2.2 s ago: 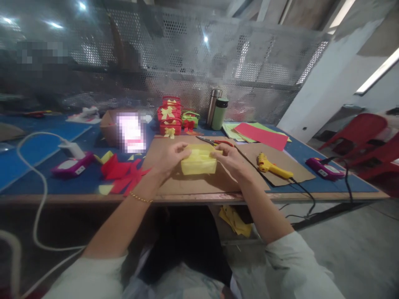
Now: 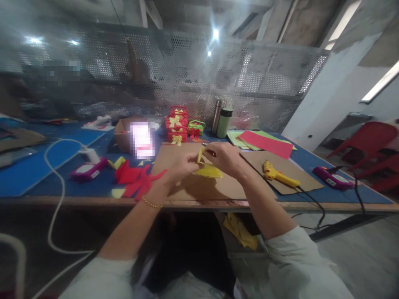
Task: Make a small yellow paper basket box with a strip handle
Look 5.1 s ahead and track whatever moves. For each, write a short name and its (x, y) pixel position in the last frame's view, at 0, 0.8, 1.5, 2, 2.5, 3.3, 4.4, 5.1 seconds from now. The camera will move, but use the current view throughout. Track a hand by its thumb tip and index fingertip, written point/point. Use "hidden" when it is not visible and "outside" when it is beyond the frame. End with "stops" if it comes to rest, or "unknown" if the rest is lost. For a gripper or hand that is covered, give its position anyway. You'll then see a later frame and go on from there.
yellow paper basket with strip handle: (208, 168) (202, 165) (199, 156) (200, 158) (200, 156) (200, 155) (200, 156) (197, 155)
right hand: (206, 152)/(207, 159) (206, 149)/(207, 155) (211, 136)/(207, 146) (206, 149)/(208, 155) (206, 146)/(207, 154) (205, 147)/(207, 153) (209, 143)/(209, 151) (209, 140)/(207, 150)

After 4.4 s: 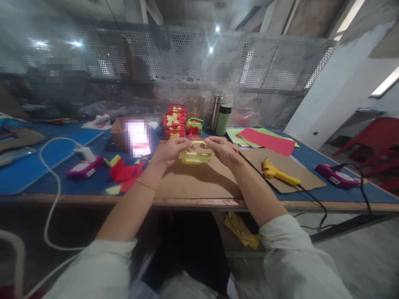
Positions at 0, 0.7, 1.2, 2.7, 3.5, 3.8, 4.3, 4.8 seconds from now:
yellow paper basket with strip handle: (196, 154) (192, 153) (193, 155) (195, 150) (195, 150) (195, 150) (190, 146) (193, 149)
left hand: (194, 142)/(190, 148) (190, 136)/(184, 143) (184, 134)/(190, 137) (192, 148)/(192, 144) (193, 141)/(192, 143) (193, 141)/(194, 141) (189, 136)/(192, 136) (189, 146)/(191, 140)
right hand: (203, 140)/(205, 149) (204, 138)/(203, 148) (204, 138)/(204, 146) (201, 144)/(202, 139) (199, 143)/(201, 139) (200, 140)/(201, 137) (203, 141)/(205, 144) (203, 144)/(200, 142)

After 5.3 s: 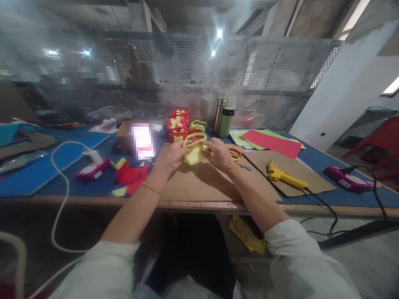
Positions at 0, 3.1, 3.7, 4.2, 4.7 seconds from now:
yellow paper basket with strip handle: (195, 153) (193, 145) (190, 141) (191, 145) (196, 145)
left hand: (194, 151)/(194, 143) (187, 151)/(191, 143) (191, 139)/(189, 135) (193, 142)/(188, 139) (185, 138)/(179, 133)
right hand: (204, 151)/(198, 145) (203, 157)/(197, 159) (210, 136)/(207, 138) (202, 145)/(198, 148) (201, 145)/(205, 153)

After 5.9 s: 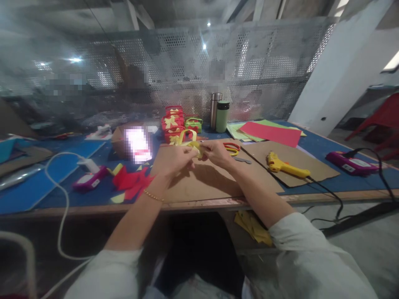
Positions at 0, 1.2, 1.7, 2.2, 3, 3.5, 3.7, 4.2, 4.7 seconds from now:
right hand: (199, 151)/(201, 156) (195, 152)/(194, 155) (196, 152)/(194, 155) (195, 150)/(189, 150) (198, 153)/(190, 147) (198, 152)/(190, 146) (199, 152)/(190, 145) (201, 148)/(193, 141) (290, 168)/(285, 161)

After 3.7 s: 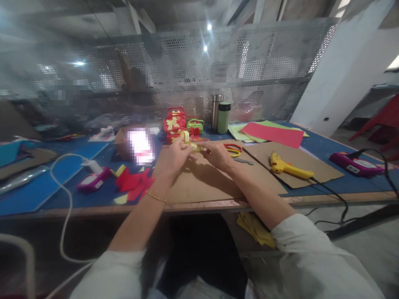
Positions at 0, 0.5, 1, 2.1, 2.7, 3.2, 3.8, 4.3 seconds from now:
yellow paper basket with strip handle: (189, 144) (188, 143) (192, 140) (202, 148) (204, 149) stops
yellow hot glue gun: (288, 168) (288, 168) (289, 166) (244, 156) (237, 160) (232, 160) stops
left hand: (194, 148)/(193, 142) (194, 148)/(193, 147) (196, 148)/(193, 146) (206, 154)/(199, 155) (206, 156)/(208, 152) stops
right hand: (201, 153)/(192, 146) (203, 149)/(195, 142) (293, 169)/(288, 162) (251, 161)/(240, 170) (242, 165)/(235, 172) (237, 168)/(234, 173) (237, 168)/(234, 174) (238, 169)/(238, 176)

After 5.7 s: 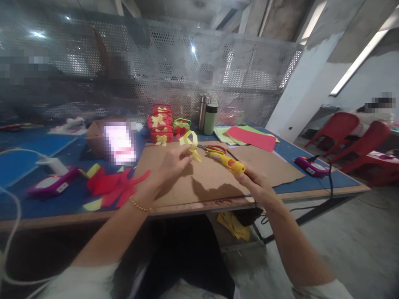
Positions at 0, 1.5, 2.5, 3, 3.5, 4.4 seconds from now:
yellow hot glue gun: (231, 164) (261, 171) stops
left hand: (192, 157)/(196, 153) (195, 154)/(196, 145) stops
right hand: (237, 173)/(233, 178) (194, 161)/(193, 157) (196, 158)/(192, 154) (196, 159)/(191, 154) (195, 161)/(193, 152) (193, 162)/(191, 154)

